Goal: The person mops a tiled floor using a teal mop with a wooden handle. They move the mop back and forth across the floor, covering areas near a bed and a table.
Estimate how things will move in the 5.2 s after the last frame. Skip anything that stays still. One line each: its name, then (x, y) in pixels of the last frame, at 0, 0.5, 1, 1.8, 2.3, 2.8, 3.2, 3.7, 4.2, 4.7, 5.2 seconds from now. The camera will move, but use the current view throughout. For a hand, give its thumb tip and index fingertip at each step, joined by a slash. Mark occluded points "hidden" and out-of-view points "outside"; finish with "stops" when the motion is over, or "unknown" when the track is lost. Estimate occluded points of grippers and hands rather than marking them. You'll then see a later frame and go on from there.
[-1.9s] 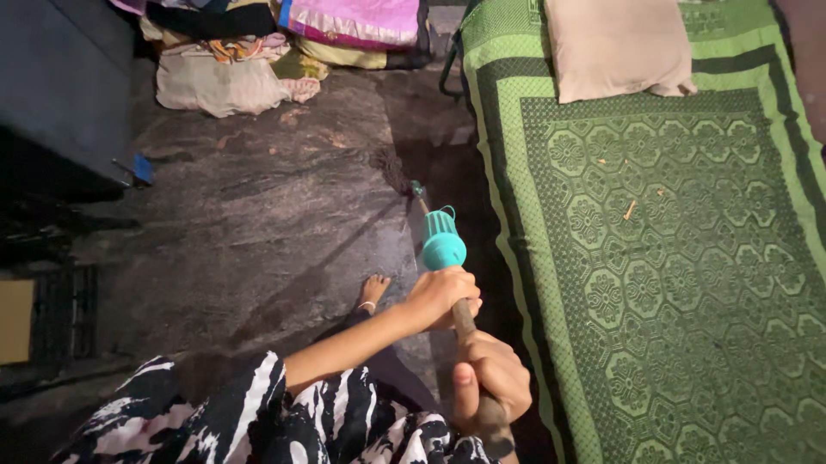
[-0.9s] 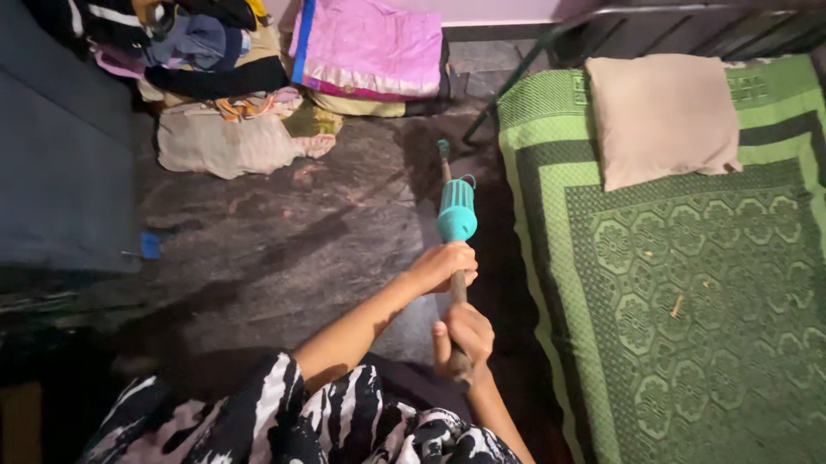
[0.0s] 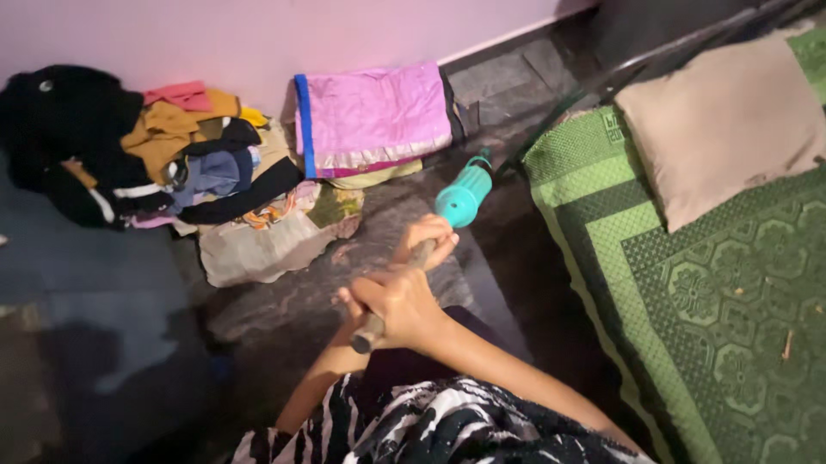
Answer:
teal mop with wooden handle: (461, 200) (439, 120) (471, 83) (477, 93) (391, 128) (409, 143) (465, 124) (433, 121) (337, 151) (454, 130) (537, 118)
left hand: (458, 236)/(444, 236) (430, 171)/(411, 173) (388, 155)/(396, 165) (454, 141)/(433, 144) (365, 182)/(341, 185) (369, 194)/(350, 199) (429, 170)/(410, 173) (404, 164)/(385, 166) (307, 196)/(286, 200) (436, 180)/(423, 179) (514, 171)/(500, 172)
right hand: (345, 295)/(371, 302) (309, 179)/(325, 188) (340, 127)/(357, 141) (331, 139)/(352, 150) (162, 232)/(201, 231) (175, 214)/(216, 229) (305, 198)/(314, 191) (256, 179)/(281, 194) (89, 262)/(105, 244) (321, 216)/(338, 210) (434, 173)/(456, 187)

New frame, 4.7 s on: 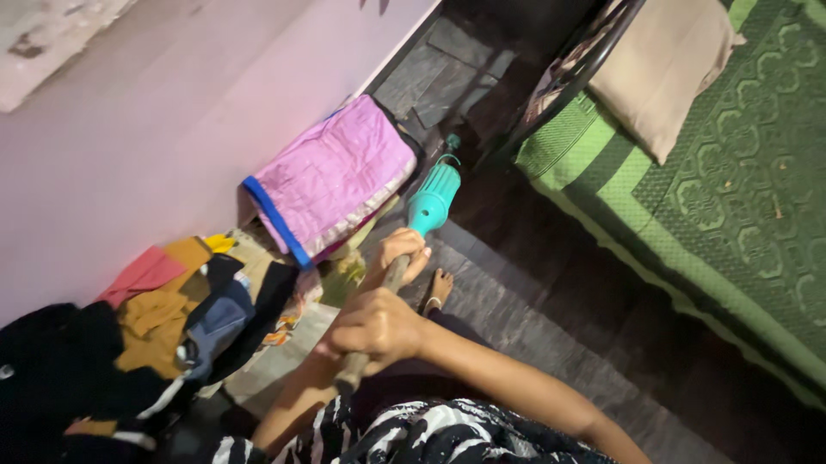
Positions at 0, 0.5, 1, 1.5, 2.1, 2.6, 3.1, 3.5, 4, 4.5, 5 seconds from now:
teal mop with wooden handle: (432, 202) (510, 148) (485, 161) (339, 294) (455, 245) (501, 210) (395, 273) (285, 339) (313, 254) (312, 167) (262, 239)
left hand: (429, 250)/(415, 255) (502, 201)/(488, 208) (481, 205)/(467, 200) (334, 342)/(314, 349) (448, 295)/(432, 302) (504, 252)/(487, 258) (388, 316)/(371, 322) (274, 392)/(254, 411) (303, 305)/(284, 317) (318, 224)/(301, 229) (250, 293)/(227, 307)
right hand: (332, 366)/(346, 348) (429, 260)/(457, 266) (391, 277)/(411, 276) outside (345, 434)/(378, 411) (444, 335)/(476, 338) (273, 456)/(276, 440) outside (145, 456)/(164, 432) (236, 320)/(227, 305) (110, 455)/(97, 431)

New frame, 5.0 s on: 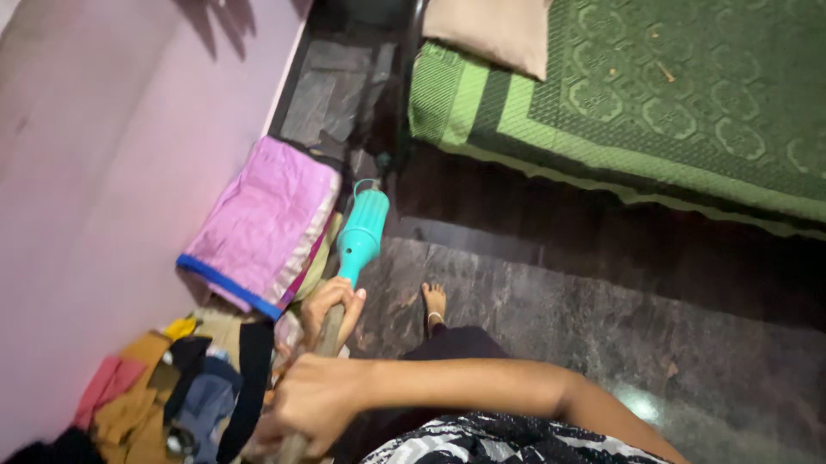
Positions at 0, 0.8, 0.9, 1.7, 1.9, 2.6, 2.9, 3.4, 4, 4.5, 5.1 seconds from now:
teal mop with wooden handle: (361, 236) (391, 245) (398, 217) (415, 188) (403, 250) (375, 248) (391, 174) (398, 165) (348, 327) (344, 233) (354, 175)
left hand: (363, 290)/(349, 307) (395, 301)/(381, 316) (404, 274)/(391, 286) (424, 241)/(412, 249) (405, 305)/(392, 318) (381, 303)/(365, 318) (400, 229)/(389, 237) (408, 221)/(397, 227) (351, 388)/(335, 406) (351, 291)/(337, 305) (369, 231)/(357, 235)
right hand: (304, 455)/(285, 438) (349, 457)/(340, 438) (367, 411)/(360, 393) (379, 357)/(373, 342) (353, 462)/(335, 448) (318, 463)/(311, 447) (355, 339)/(344, 326) (372, 328)/(355, 317) outside (290, 441)/(283, 428) (326, 337)/(311, 323)

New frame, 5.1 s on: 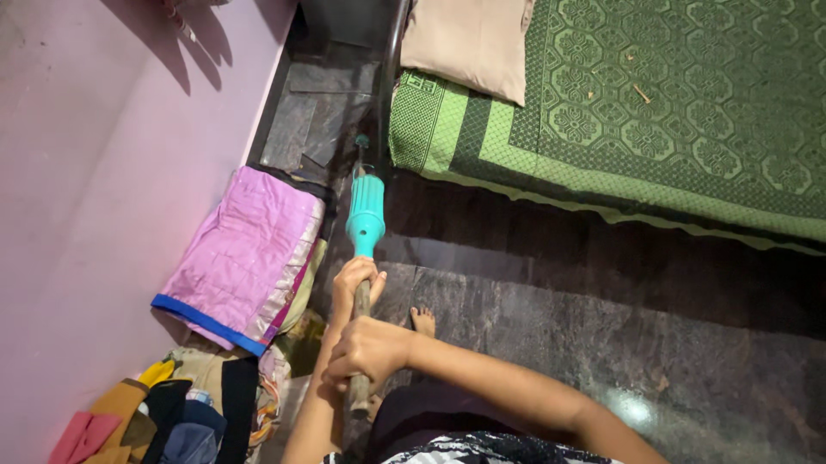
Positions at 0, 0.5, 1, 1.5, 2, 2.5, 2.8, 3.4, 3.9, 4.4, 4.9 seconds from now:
teal mop with wooden handle: (365, 219) (346, 347) (346, 342) (402, 234) (412, 265) (392, 442) outside outside outside outside (724, 433)
left hand: (382, 274)/(371, 280) (351, 413)/(334, 433) (352, 405)/(336, 427) (418, 290)/(408, 298) (424, 319)/(414, 328) outside outside outside outside outside (735, 430)/(730, 430)
right hand: (349, 396)/(332, 383) outside outside (402, 416)/(381, 408) (402, 454)/(382, 448) outside outside outside outside outside outside

